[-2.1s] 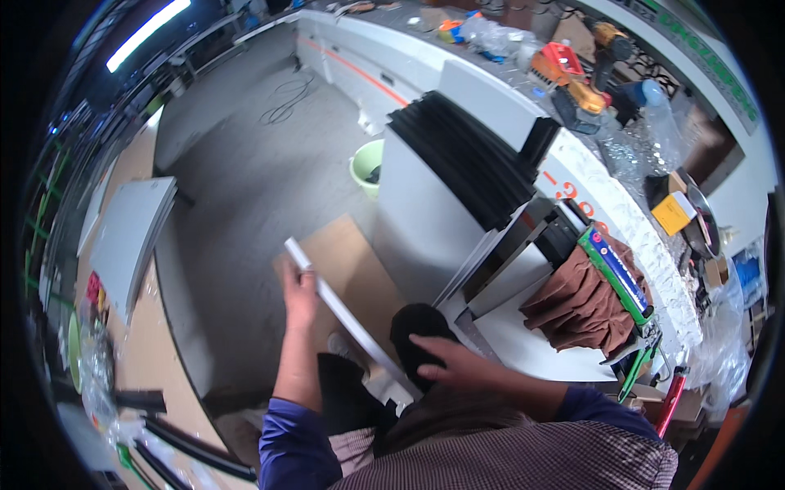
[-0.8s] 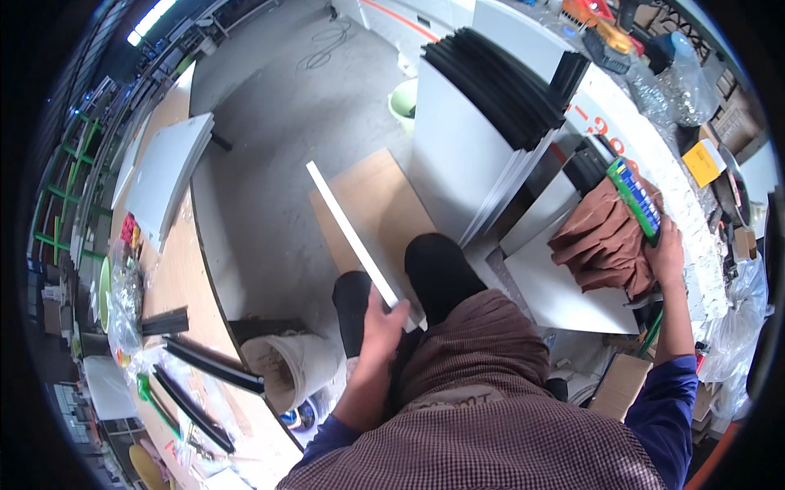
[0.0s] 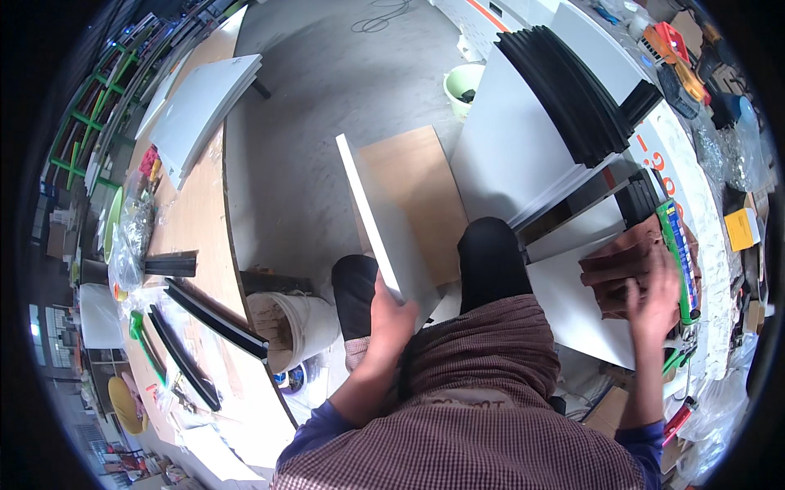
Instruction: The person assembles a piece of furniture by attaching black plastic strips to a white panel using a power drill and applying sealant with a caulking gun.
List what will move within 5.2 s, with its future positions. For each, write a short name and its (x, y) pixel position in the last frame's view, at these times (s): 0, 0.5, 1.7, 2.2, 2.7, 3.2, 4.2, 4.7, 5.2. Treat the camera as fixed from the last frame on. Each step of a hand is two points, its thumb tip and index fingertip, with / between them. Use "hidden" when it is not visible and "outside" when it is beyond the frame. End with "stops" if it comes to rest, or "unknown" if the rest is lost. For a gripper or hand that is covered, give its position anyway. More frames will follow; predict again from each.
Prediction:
white panel: (385, 235) (393, 205) (400, 218) (384, 234) (385, 232) (400, 228) (402, 197) stops
green caulking gun with blue sealant cartridge: (682, 276) (682, 276) (682, 276) (682, 276) (682, 276) (679, 257) (538, 214) (493, 200) (477, 203)
left hand: (408, 295)/(387, 264) (344, 276)/(351, 228) (350, 156)/(351, 140) (367, 239)/(361, 219) (366, 236)/(366, 213) (398, 227)/(395, 203) (559, 202)/(570, 208) (414, 138)/(471, 152) (414, 146)/(458, 160)
right hand: (639, 284)/(657, 249) (517, 251)/(523, 204) (418, 297)/(422, 259) (433, 300)/(430, 293) (540, 289)/(538, 274) (672, 302)/(694, 277) (581, 302)/(588, 257) (560, 342)/(621, 304) (543, 302)/(543, 259)

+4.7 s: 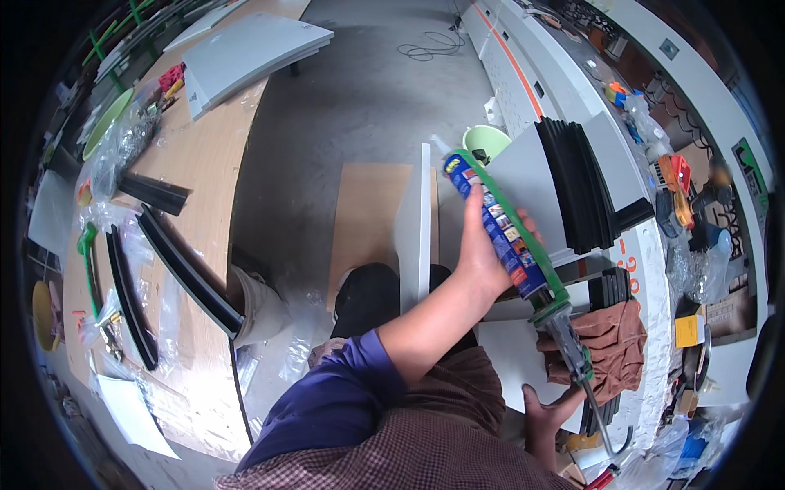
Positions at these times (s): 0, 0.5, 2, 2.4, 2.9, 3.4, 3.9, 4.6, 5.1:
green caulking gun with blue sealant cartridge: (518, 255) (490, 252) (484, 249) (489, 252) (490, 256) (489, 266) (494, 295) (507, 326) (507, 337)
left hand: (474, 182)/(514, 212) (460, 186)/(491, 212) (443, 188)/(479, 203) (447, 191)/(485, 212) (449, 196)/(485, 216) (449, 206)/(487, 226) (455, 230)/(491, 255) (462, 254)/(503, 281) (462, 265)/(503, 290)
right hand: (525, 387)/(581, 365) (512, 351)/(523, 316) (530, 356)/(531, 312) (510, 372)/(517, 333) (508, 362)/(507, 346) (503, 373)/(507, 352) (503, 405)/(505, 379) (515, 431)/(515, 407) (518, 438)/(517, 415)

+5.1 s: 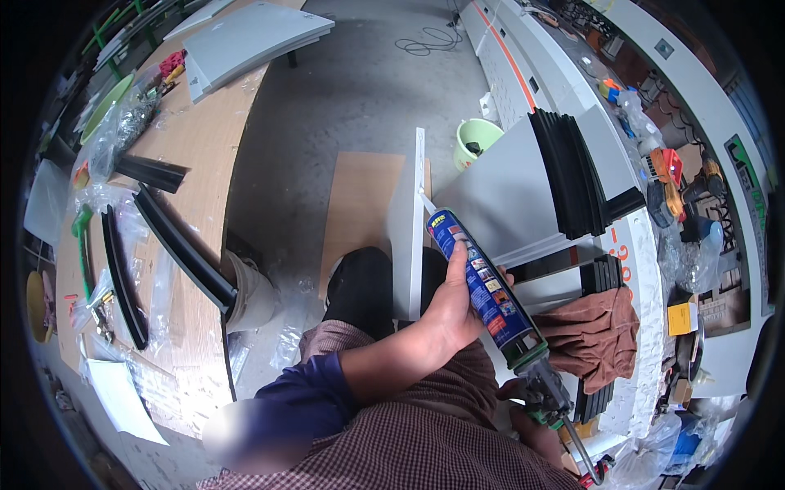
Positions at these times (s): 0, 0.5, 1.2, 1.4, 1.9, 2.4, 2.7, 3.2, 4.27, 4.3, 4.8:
green caulking gun with blue sealant cartridge: (500, 312) (513, 339) (513, 350) (528, 357) (533, 368) (538, 376) (543, 383) (546, 391) (566, 359) (566, 356) (552, 283)
left hand: (455, 241)/(496, 267) (467, 272)/(505, 296) (469, 285)/(509, 307) (483, 298)/(520, 321) (493, 317)/(529, 340) (496, 325)/(535, 350) (503, 341)/(543, 368) (503, 348)/(544, 374) (477, 312)/(548, 336) (475, 310)/(548, 333) (448, 277)/(521, 292)
right hand: (513, 421)/(511, 397) (527, 446)/(524, 423) (530, 443)/(526, 422) (547, 454)/(543, 427) (559, 462)/(553, 438) (565, 466)/(563, 438) (575, 474)/(574, 442) (582, 472)/(581, 450) (653, 459)/(652, 406) (658, 452)/(658, 399) (697, 365)/(693, 319)

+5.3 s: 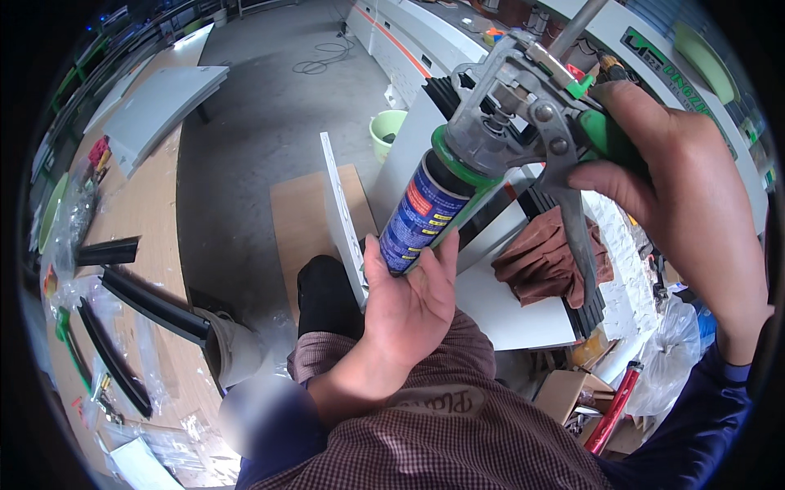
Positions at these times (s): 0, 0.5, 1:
green caulking gun with blue sealant cartridge: (448, 181) (542, 223) (515, 249)
left hand: (377, 229)/(433, 219) (429, 223)/(512, 227) (451, 228)/(496, 246)
right hand: (632, 182)/(666, 84) (699, 236)/(720, 201) (625, 284)/(642, 259)

